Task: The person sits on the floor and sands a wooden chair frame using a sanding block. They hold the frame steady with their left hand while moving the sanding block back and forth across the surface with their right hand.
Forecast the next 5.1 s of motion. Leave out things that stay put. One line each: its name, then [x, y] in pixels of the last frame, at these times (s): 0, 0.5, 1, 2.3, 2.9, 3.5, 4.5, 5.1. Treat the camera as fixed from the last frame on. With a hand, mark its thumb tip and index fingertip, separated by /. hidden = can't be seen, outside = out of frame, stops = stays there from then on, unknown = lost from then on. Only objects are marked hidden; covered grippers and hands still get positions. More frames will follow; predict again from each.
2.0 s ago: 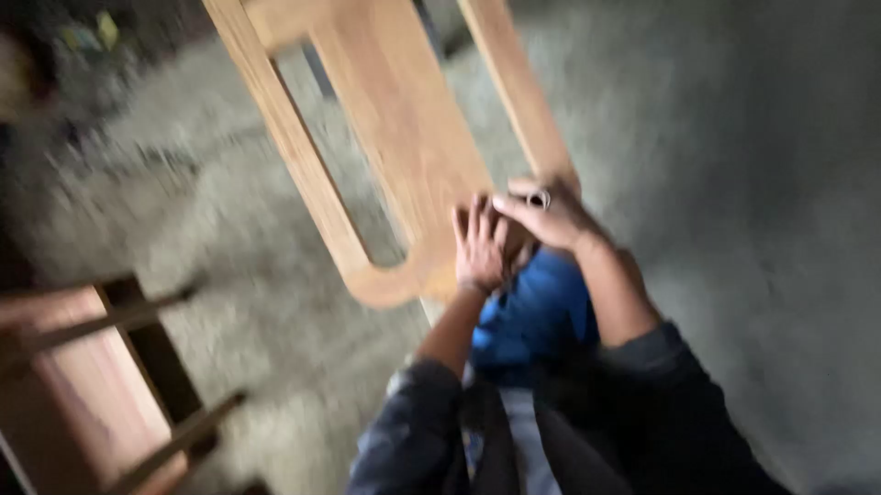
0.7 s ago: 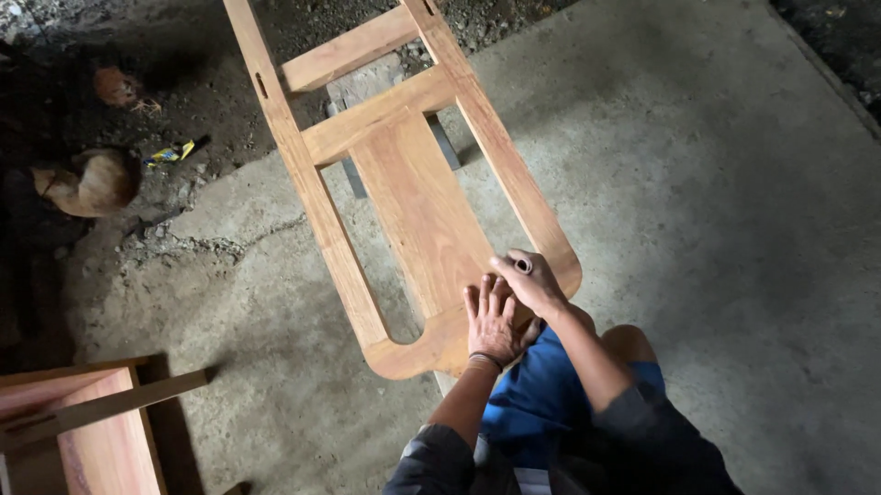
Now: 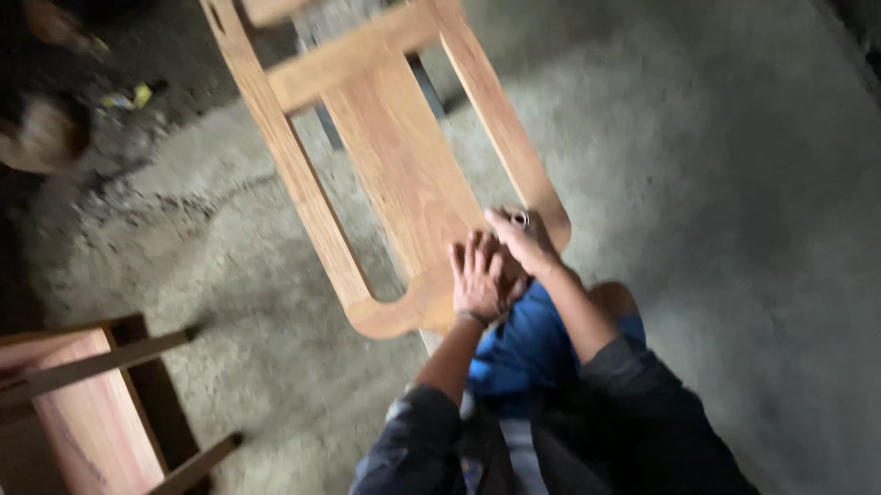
rolled sandpaper tube: [518, 220] [522, 217] [512, 229] [552, 226] [521, 227] [551, 220] [511, 236] [546, 223]
wooden chair back frame: [385, 131] [418, 198] [423, 210] [426, 227] [424, 219] [426, 224] [424, 210] [426, 222]
right hand: [487, 207]/[496, 232] [483, 211]/[512, 229] [482, 220]/[501, 236] [508, 226]/[535, 246] [492, 230]/[523, 232] [509, 226]/[546, 232] [488, 234]/[515, 240] [510, 222]/[516, 238]

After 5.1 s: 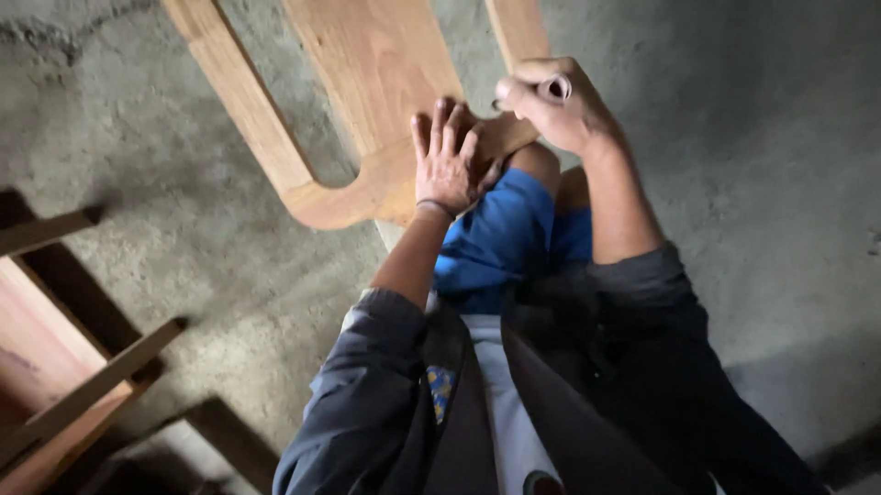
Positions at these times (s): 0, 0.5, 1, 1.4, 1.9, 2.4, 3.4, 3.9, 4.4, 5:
rolled sandpaper tube: [548, 91] [529, 90] [494, 102] [513, 111] [547, 107] [490, 95] [520, 88] [511, 76] [528, 81] [509, 82]
right hand: [501, 86]/[506, 110] [491, 81]/[509, 112] [458, 104]/[495, 113] [470, 116]/[516, 117] [491, 113]/[540, 119] [447, 103]/[488, 109] [466, 86]/[490, 109] [459, 77]/[490, 97] [466, 81]/[500, 105] [464, 81]/[493, 100]

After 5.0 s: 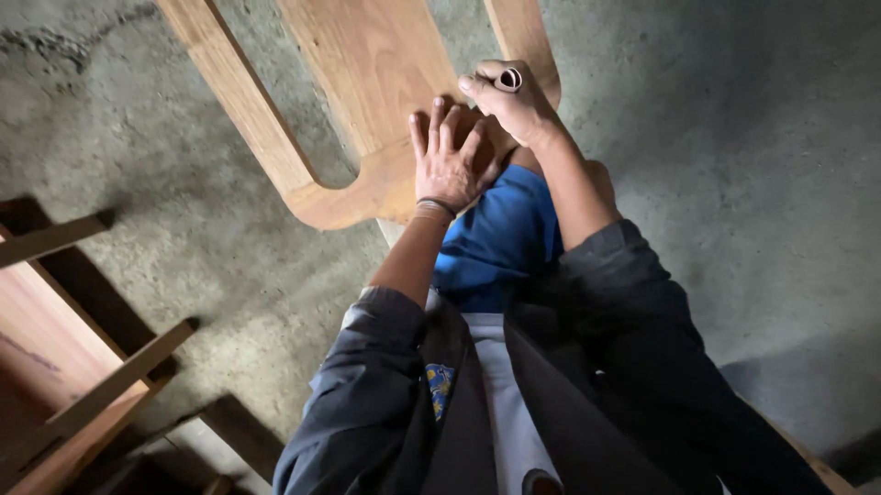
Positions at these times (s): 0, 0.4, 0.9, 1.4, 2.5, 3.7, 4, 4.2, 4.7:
rolled sandpaper tube: [507, 81] [504, 81] [531, 93] [517, 95] [535, 88] [525, 102] [513, 106] [493, 90] [495, 87]
right hand: [462, 81]/[491, 99] [461, 85]/[498, 98] [469, 102]/[520, 113] [469, 109]/[515, 103] [486, 86]/[532, 100] [469, 106]/[513, 117] [461, 104]/[504, 117] [450, 88]/[488, 98] [450, 86]/[489, 97]

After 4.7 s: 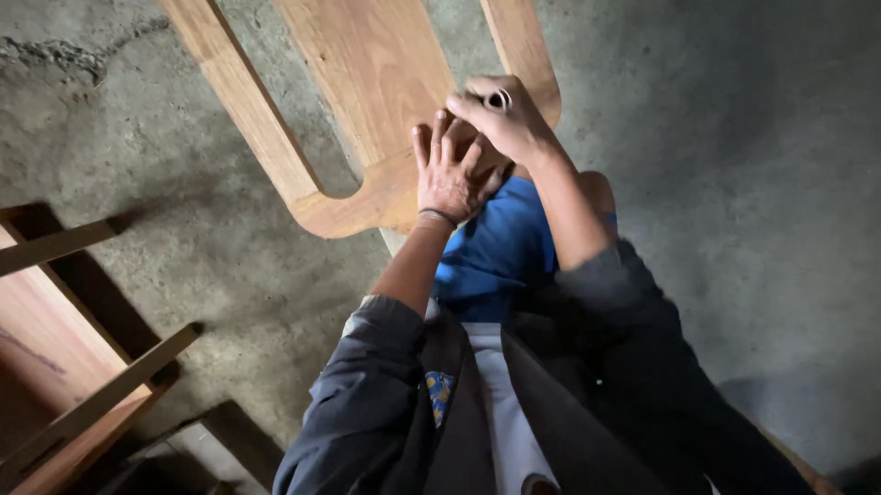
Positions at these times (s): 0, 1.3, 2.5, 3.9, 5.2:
rolled sandpaper tube: [497, 100] [644, 50] [533, 95] [484, 125] [503, 102]
left hand: [506, 170]/[485, 137] [524, 151]/[494, 116] [486, 164]/[451, 86] [350, 229]/[352, 173] [436, 169]/[339, 123]
right hand: [452, 99]/[491, 110] [632, 15]/[632, 60] [483, 86]/[520, 110] [443, 121]/[469, 143] [463, 93]/[485, 121]

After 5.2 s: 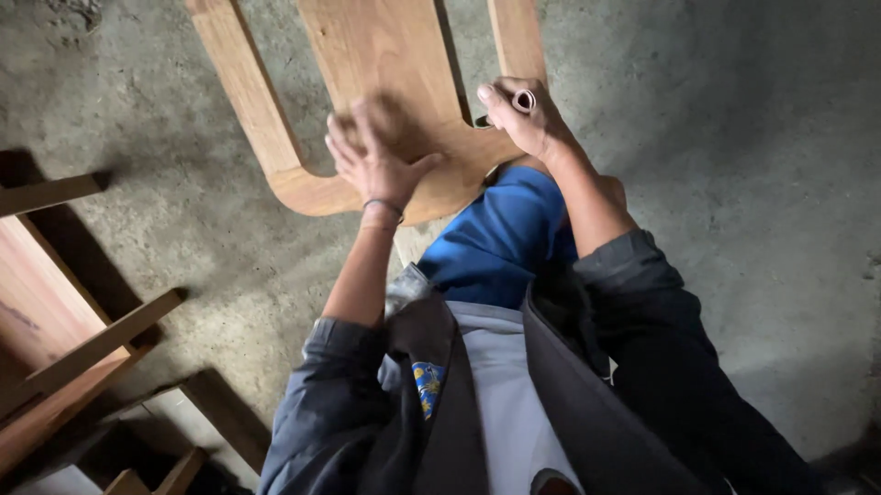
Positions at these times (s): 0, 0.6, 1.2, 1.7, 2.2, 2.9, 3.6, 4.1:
rolled sandpaper tube: [520, 102] [545, 95] [534, 84] [519, 95] [503, 88] [525, 111] [534, 108] [517, 104]
wooden chair back frame: [385, 76] [401, 80] [389, 59] [394, 76] [398, 87] [403, 90] stops
left hand: [444, 159]/[352, 104] [456, 168]/[370, 119] [452, 141]/[389, 94] [456, 137]/[392, 93] [450, 130]/[392, 92] stops
right hand: [482, 88]/[500, 119] [508, 78]/[525, 109] [499, 62]/[509, 96] [472, 79]/[501, 105] [464, 78]/[482, 104] [489, 96]/[502, 125] [496, 89]/[517, 122] [480, 96]/[513, 115]

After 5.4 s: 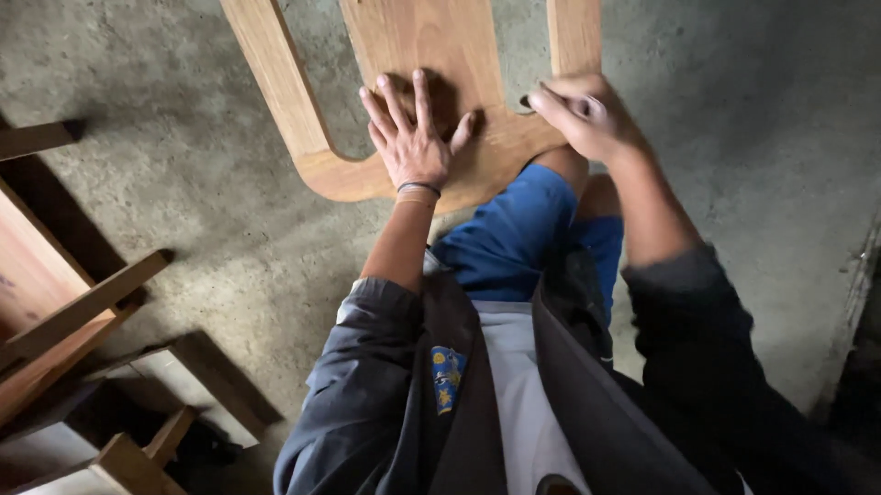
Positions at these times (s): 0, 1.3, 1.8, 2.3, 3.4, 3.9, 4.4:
rolled sandpaper tube: [578, 106] [595, 124] [567, 128] [561, 94] [546, 106] [551, 90] [544, 96]
right hand: [534, 96]/[572, 122] [548, 110]/[580, 145] [528, 110]/[548, 141] [516, 75]/[529, 116] [492, 92]/[532, 118] [503, 81]/[507, 101] [496, 85]/[529, 110]

